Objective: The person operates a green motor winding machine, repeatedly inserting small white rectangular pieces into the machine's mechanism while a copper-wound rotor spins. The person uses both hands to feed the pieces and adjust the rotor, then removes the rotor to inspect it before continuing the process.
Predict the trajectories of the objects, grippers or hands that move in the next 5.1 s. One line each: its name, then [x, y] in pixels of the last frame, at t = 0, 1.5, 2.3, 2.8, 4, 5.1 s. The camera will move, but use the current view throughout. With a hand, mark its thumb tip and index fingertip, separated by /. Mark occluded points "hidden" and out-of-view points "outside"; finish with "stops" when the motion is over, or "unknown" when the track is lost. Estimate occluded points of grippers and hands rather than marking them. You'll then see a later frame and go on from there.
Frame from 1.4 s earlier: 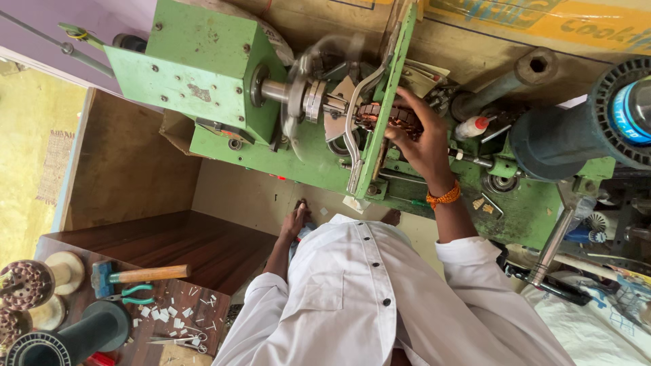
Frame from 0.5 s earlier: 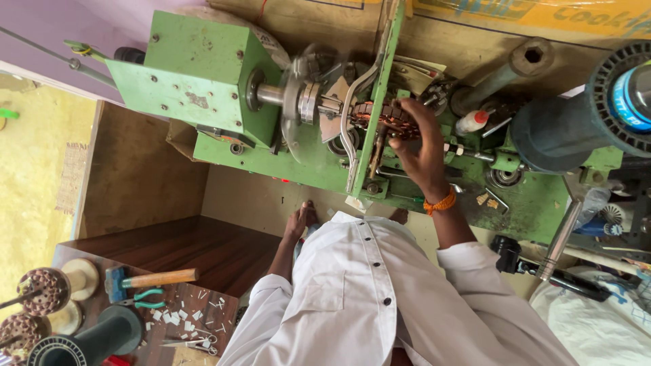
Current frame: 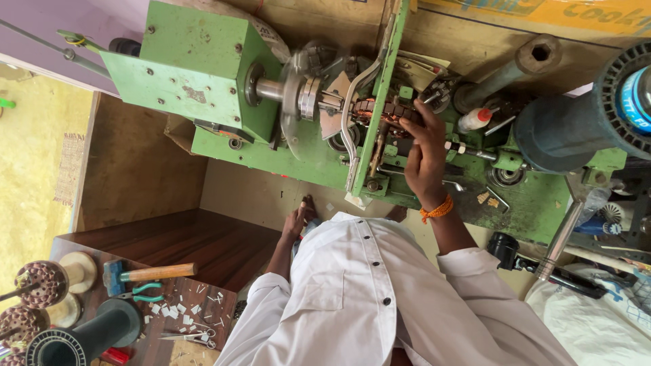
left hand: [306, 196]/[316, 207] [304, 193]/[314, 203] [306, 195]/[315, 203] [308, 192]/[318, 201] [251, 197]/[279, 189] [346, 169]/[335, 154]
right hand: [418, 139]/[403, 120] [388, 121]/[402, 100] [390, 117]/[403, 101] [395, 116]/[401, 101] [429, 78]/[426, 71] [597, 247]/[595, 251]

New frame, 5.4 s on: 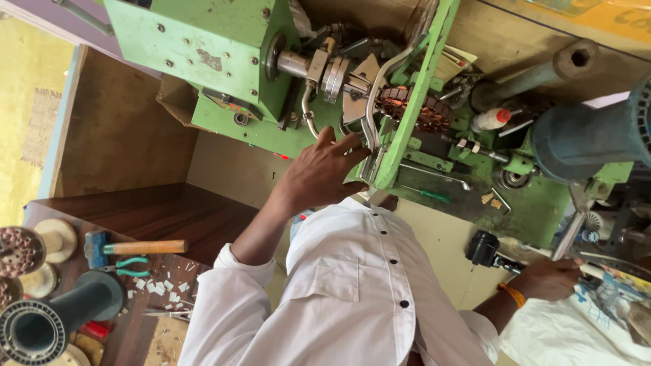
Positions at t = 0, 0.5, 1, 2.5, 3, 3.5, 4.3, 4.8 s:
steel lever handle: [570, 236] [618, 232] [590, 241] stops
left hand: [364, 190]/[368, 155] [366, 195]/[371, 150] [367, 197]/[372, 152] [318, 154]/[308, 140] [410, 112]/[405, 92] [413, 124]/[416, 106] [332, 118]/[364, 101] [319, 110]/[358, 97]
right hand: [590, 258]/[567, 263] outside/[623, 257] outside [416, 107]/[441, 70] [414, 105]/[438, 69] [415, 108]/[424, 91] [408, 102]/[417, 85] [472, 111]/[486, 80]

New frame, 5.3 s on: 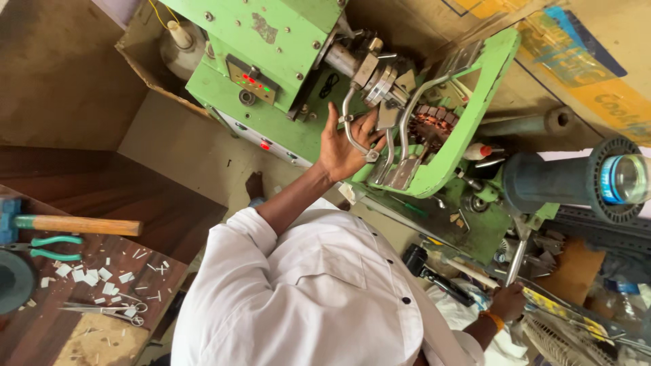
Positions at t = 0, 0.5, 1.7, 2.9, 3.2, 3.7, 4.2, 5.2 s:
left hand: [327, 102]/[382, 107] [328, 104]/[383, 107] [359, 175]/[375, 150] [271, 161]/[270, 151] [289, 158]/[277, 148] [291, 200]/[290, 193] [294, 202]/[293, 198] [299, 201]/[295, 197]
right hand: [512, 282]/[501, 288] [504, 281]/[495, 284] [421, 124]/[424, 103] [428, 113]/[430, 107] [425, 109]/[429, 109] [421, 109]/[423, 102] [428, 119]/[432, 100] [432, 114]/[436, 101]

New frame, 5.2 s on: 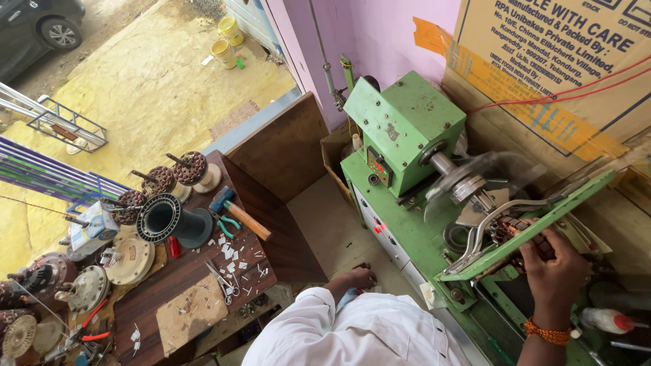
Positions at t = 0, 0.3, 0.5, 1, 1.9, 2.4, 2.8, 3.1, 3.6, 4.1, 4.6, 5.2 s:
right hand: [525, 233]/[535, 225] [525, 232]/[534, 224] [526, 231]/[534, 224] [526, 234]/[537, 228] [526, 235]/[539, 230] [524, 237]/[534, 232] [523, 238]/[533, 227] [522, 238]/[533, 227] [524, 239]/[538, 228] [526, 239]/[537, 230] [522, 242]/[535, 229] [559, 296]/[561, 284]

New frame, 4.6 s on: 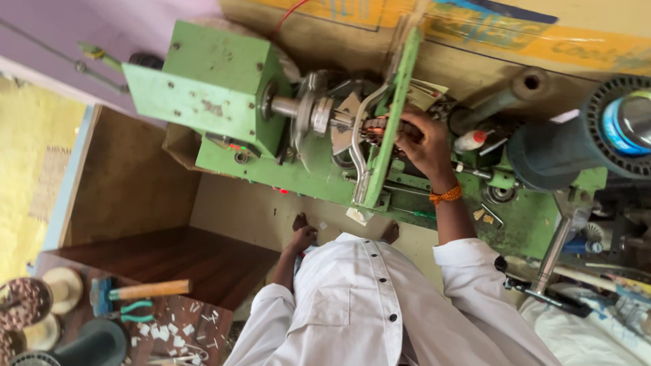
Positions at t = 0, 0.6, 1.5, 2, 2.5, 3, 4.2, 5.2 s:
copper-wound rotor: [393, 130] [393, 134] [391, 137] [393, 136] [396, 135] [391, 134] [410, 133] [410, 133]
left hand: [323, 228]/[324, 223] [327, 227]/[325, 221] [325, 227]/[324, 224] [323, 227]/[321, 222] [316, 229]/[315, 224] [312, 232]/[310, 228] [187, 217]/[190, 212] [322, 160]/[315, 172]
right hand: [392, 135]/[394, 114] [439, 154]/[434, 141] [419, 177]/[423, 151] [424, 175]/[423, 150] [441, 148]/[435, 133] [413, 103]/[402, 102] [588, 217]/[588, 221] [548, 251]/[547, 257]

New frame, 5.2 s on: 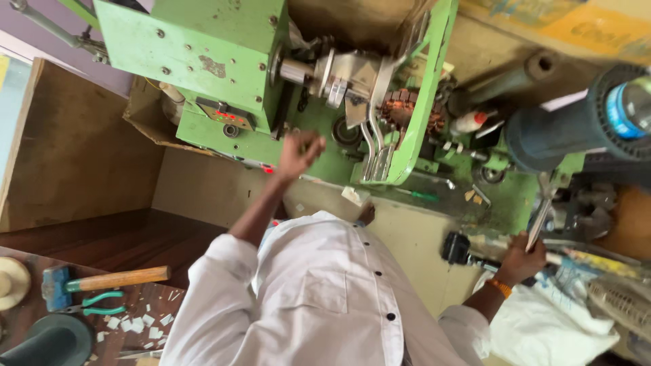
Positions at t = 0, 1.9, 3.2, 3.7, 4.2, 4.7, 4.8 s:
copper-wound rotor: [412, 112] [412, 112] [429, 113] [420, 110] [412, 106] [414, 112] [414, 113]
steel lever handle: [538, 224] [581, 225] [581, 225] [581, 225] [581, 225] [565, 227] [560, 228]
left hand: [327, 135]/[318, 148] [364, 188]/[371, 158] [404, 121]/[399, 104] [377, 137]/[368, 109] [320, 124]/[353, 109] [324, 122]/[327, 118] [323, 121]/[330, 115]

